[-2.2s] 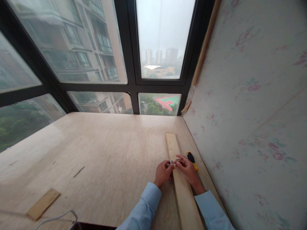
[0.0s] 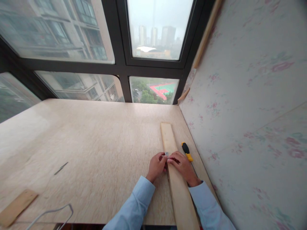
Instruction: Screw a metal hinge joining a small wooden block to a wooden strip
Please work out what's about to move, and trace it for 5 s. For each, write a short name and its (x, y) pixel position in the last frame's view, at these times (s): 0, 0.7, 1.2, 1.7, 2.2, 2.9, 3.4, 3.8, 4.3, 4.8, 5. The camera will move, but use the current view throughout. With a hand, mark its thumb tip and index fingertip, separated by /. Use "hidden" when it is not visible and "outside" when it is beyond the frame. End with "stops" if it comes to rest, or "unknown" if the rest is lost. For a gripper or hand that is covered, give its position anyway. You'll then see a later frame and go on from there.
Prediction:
yellow and black screwdriver: (187, 151) (187, 151) (197, 140) (186, 142) (185, 143) (186, 145) (184, 145) (186, 147) (187, 148) (185, 147) (186, 146)
right hand: (168, 159)/(168, 160) (186, 153)/(186, 155) (192, 146)/(192, 139) (181, 148)/(180, 141) (181, 149)/(180, 142) (180, 151)/(182, 138) (176, 149)/(181, 137) (177, 151)/(184, 137) stops

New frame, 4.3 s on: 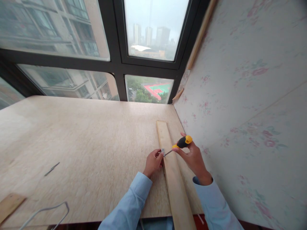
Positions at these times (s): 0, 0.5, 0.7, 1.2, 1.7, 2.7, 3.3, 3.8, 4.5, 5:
right hand: (174, 147)/(180, 133) (173, 147)/(178, 135) (173, 148)/(179, 133) (174, 148)/(179, 134) (175, 148)/(180, 134) (173, 147)/(179, 134) (174, 147)/(179, 134) (173, 147)/(178, 140) stops

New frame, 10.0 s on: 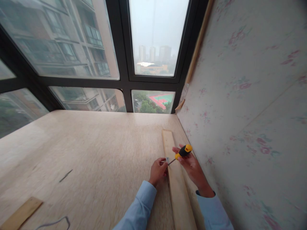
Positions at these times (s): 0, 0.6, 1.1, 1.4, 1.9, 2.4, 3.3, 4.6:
right hand: (179, 157)/(179, 146) (177, 152)/(185, 151) (180, 154)/(185, 156) (180, 158)/(185, 161) stops

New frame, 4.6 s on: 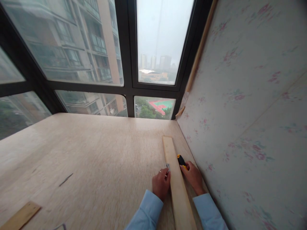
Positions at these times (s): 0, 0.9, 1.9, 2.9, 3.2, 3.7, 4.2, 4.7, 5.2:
left hand: (169, 173)/(170, 171) (168, 172)/(168, 168) (167, 172)/(169, 166) (165, 171)/(167, 166) (165, 171)/(166, 165) (165, 171)/(165, 165) (165, 171)/(166, 167) stops
right hand: (181, 165)/(184, 166) (181, 165)/(184, 166) (183, 169)/(185, 162) (170, 174)/(167, 162) (169, 172)/(166, 161) stops

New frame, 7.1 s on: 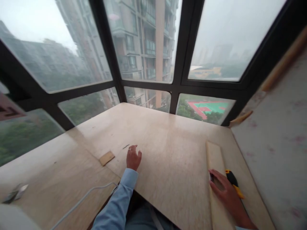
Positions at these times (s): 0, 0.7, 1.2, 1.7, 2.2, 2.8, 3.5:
small wooden block: (106, 158) (109, 159) (110, 156) (144, 151) (177, 154) (196, 169) (197, 171)
left hand: (138, 151)/(137, 146) (112, 162)/(106, 153) (115, 157)/(106, 151) (149, 156)/(142, 147) (181, 164)/(177, 150) (198, 168)/(195, 162) (200, 164)/(195, 165)

